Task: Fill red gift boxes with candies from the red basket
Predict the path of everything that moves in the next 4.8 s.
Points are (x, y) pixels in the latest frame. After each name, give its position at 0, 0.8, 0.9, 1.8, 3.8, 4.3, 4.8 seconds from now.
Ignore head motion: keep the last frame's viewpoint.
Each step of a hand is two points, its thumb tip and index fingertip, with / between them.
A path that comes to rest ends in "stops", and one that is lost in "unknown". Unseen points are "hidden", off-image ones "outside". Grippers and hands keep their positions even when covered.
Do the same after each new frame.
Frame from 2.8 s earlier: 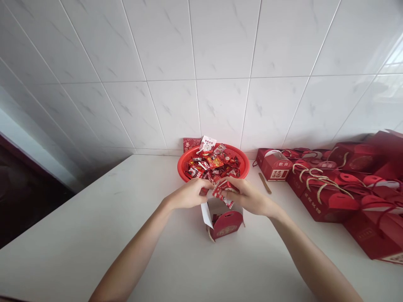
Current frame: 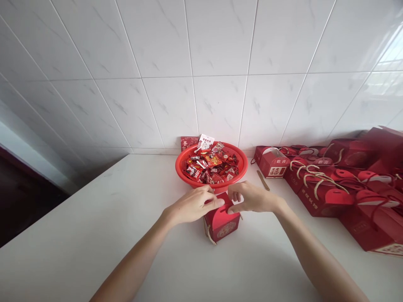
red gift box with cream rope handles: (222, 219) (222, 217) (222, 216) (223, 209) outside hidden hidden
left hand: (224, 203)/(213, 213) (220, 216)/(221, 203) (221, 216)/(222, 203) (219, 198)/(230, 173) (205, 174)/(200, 172) (202, 173)/(200, 172) (188, 150)/(190, 151)
right hand: (227, 215)/(233, 205) (230, 201)/(234, 196) (230, 196)/(230, 191) (219, 195)/(224, 200) outside unknown

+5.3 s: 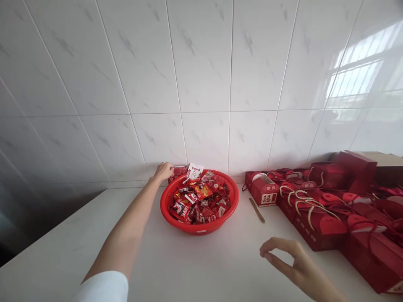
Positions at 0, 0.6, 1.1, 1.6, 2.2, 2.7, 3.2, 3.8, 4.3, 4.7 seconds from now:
red floral paper gift bag: (178, 174) (161, 192) (160, 193) (182, 223) (224, 281) (218, 268) (217, 262) stops
left hand: (178, 167)/(175, 170) (163, 172)/(158, 168) (156, 178)/(155, 179) (154, 181)/(156, 190) (211, 259)/(220, 264) (208, 254)/(218, 241) (212, 236)/(217, 238) (208, 220)/(209, 214) (211, 190)/(209, 188) (214, 192)/(213, 185)
right hand: (264, 251)/(260, 257) (258, 263)/(255, 269) (257, 263)/(254, 272) (248, 225)/(239, 215) (236, 261)/(238, 272) (220, 224)/(229, 235) (225, 182)/(226, 188) (222, 188)/(221, 189) (217, 189)/(217, 190) (214, 192)/(216, 190)

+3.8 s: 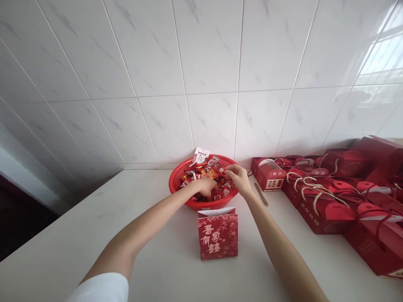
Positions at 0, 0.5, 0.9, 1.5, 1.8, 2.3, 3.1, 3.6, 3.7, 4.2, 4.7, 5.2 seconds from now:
left hand: (212, 199)/(213, 194) (215, 173)/(213, 171) (217, 174)/(218, 168) (216, 191)/(221, 187) (213, 174)/(214, 169) (214, 175)/(216, 167) (209, 202)/(216, 194) (210, 177)/(213, 170) (210, 177)/(212, 169) (214, 184)/(214, 172) (214, 198)/(215, 198) (216, 198)/(218, 199)
right hand: (226, 171)/(225, 171) (220, 171)/(221, 172) (218, 174)/(220, 172) (226, 166)/(228, 165) (227, 165)/(230, 167) (226, 166)/(227, 167) stops

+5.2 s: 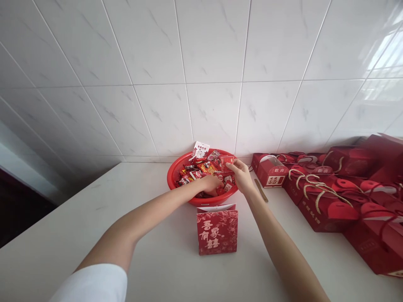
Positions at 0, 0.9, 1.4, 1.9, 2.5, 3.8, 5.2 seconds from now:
red floral paper gift bag: (217, 231) (217, 231) (217, 231) (217, 231) (217, 231) (217, 231) (220, 240)
handful of red candy packets: (227, 164) (227, 164) (224, 165) (228, 163) (231, 163) (225, 166) (224, 211)
left hand: (215, 194)/(218, 194) (216, 164)/(212, 168) (217, 154)/(226, 157) (220, 157)/(231, 170) (219, 193)/(224, 196) (215, 172)/(213, 164) (220, 252)/(230, 220)
right hand: (225, 163)/(226, 162) (225, 162)/(226, 162) (221, 164)/(223, 165) (226, 160)/(228, 160) (229, 160)/(231, 160) (223, 165)/(222, 163) (226, 210)/(219, 211)

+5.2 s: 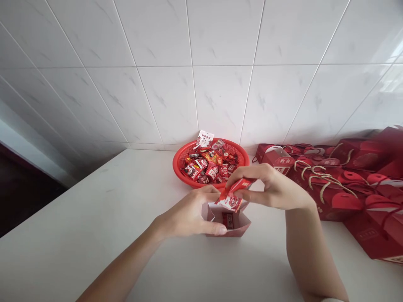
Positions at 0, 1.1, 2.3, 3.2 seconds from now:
red floral paper gift bag: (225, 222) (227, 221) (223, 200) (217, 203)
handful of red candy packets: (234, 194) (228, 201) hidden hidden
left hand: (227, 231)/(237, 203) (226, 230)/(230, 206) (213, 188)/(217, 169) (206, 182)/(212, 185)
right hand: (235, 193)/(228, 194) (224, 201)/(219, 206) (232, 187)/(233, 180) (227, 179)/(243, 186)

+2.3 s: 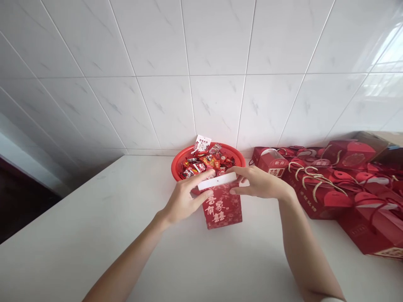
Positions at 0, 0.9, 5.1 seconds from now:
left hand: (211, 190)/(215, 172) (204, 185)/(210, 187) unknown
right hand: (229, 189)/(230, 183) (224, 181)/(239, 187) (275, 239)/(273, 243)

